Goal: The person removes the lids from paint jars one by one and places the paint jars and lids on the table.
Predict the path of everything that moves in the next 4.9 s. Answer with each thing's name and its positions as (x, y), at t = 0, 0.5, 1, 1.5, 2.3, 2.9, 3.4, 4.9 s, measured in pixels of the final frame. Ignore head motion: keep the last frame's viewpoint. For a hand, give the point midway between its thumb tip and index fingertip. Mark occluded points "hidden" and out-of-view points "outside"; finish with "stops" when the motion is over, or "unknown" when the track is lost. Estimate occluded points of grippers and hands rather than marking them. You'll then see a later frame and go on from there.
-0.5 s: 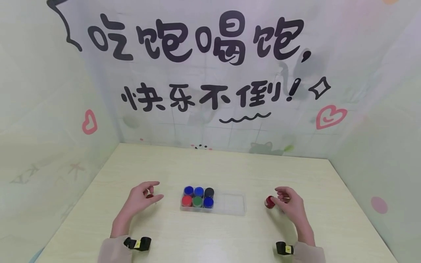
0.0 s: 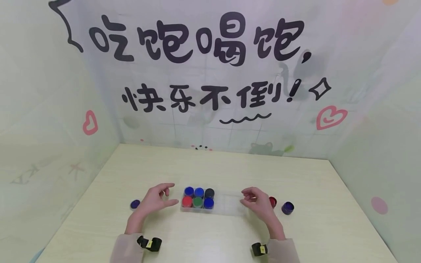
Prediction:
left hand: (171, 192) (177, 196) (180, 198) stops
right hand: (236, 197) (216, 199) (209, 197) (208, 197) (207, 195) stops

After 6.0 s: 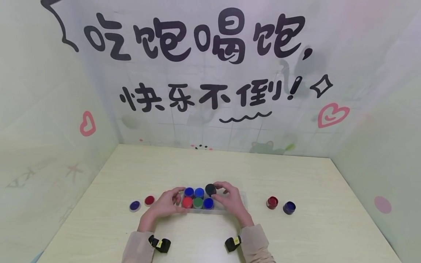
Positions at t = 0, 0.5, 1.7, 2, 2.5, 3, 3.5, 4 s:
black paint jar: (211, 191) (217, 184) (220, 171) (221, 171) (220, 172) (220, 173) stops
black jar lid: (210, 188) (216, 181) (219, 166) (220, 166) (220, 166) (220, 168) (219, 169) (217, 170)
left hand: (182, 199) (182, 199) (214, 167) (216, 168) (216, 167) (213, 169) stops
right hand: (207, 190) (212, 184) (216, 170) (216, 170) (216, 170) (216, 173) stops

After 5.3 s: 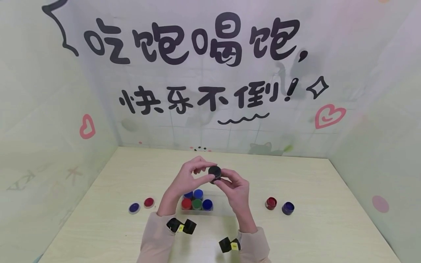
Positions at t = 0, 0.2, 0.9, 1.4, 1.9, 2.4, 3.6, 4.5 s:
black paint jar: (214, 177) (214, 177) (214, 178) (213, 178) (215, 179) (226, 177) (292, 196) (306, 211)
black jar lid: (214, 171) (213, 172) (213, 173) (212, 172) (209, 170) (197, 171) (146, 191) (122, 215)
left hand: (208, 171) (208, 173) (209, 172) (208, 173) (205, 172) (192, 172) (142, 191) (117, 215)
right hand: (211, 176) (211, 177) (210, 178) (210, 179) (212, 180) (223, 179) (287, 197) (302, 211)

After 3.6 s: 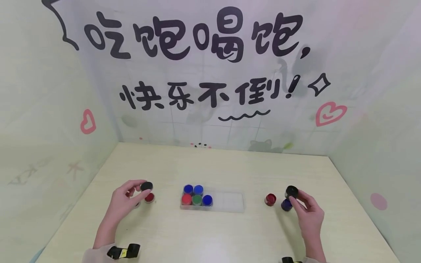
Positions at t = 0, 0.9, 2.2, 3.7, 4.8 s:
black paint jar: (291, 193) (305, 208) (302, 214) stops
black jar lid: (147, 186) (122, 210) (121, 217) stops
left hand: (142, 187) (118, 211) (117, 219) (160, 192) (180, 196)
right hand: (287, 194) (301, 207) (299, 214) (250, 191) (207, 197)

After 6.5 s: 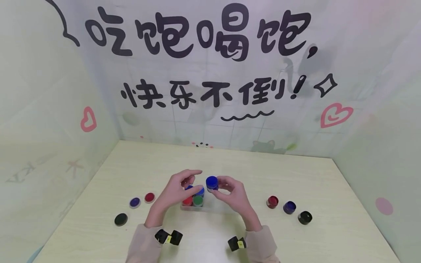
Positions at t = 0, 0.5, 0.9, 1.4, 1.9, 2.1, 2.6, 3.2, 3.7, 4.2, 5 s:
left hand: (196, 180) (206, 180) (207, 177) (204, 178) (204, 180) (204, 182) stops

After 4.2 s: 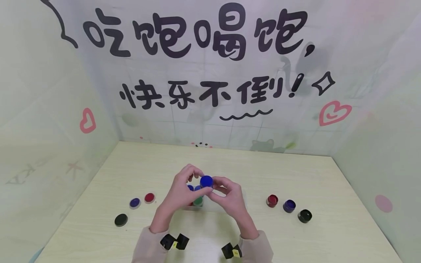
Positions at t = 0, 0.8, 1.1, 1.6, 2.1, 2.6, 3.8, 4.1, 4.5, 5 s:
blue paint jar: (207, 186) (207, 186) (207, 187) (207, 185) (206, 183) (211, 180) (244, 192) (256, 199) (264, 210) (265, 216)
blue jar lid: (207, 181) (206, 182) (206, 182) (206, 180) (204, 175) (192, 170) (154, 189) (148, 198) (147, 210) (148, 219)
left hand: (202, 181) (203, 182) (203, 183) (203, 182) (201, 177) (189, 171) (150, 191) (145, 200) (144, 209) (144, 219)
right hand: (202, 186) (201, 186) (202, 186) (203, 185) (202, 183) (206, 182) (239, 194) (250, 202) (258, 212) (260, 218)

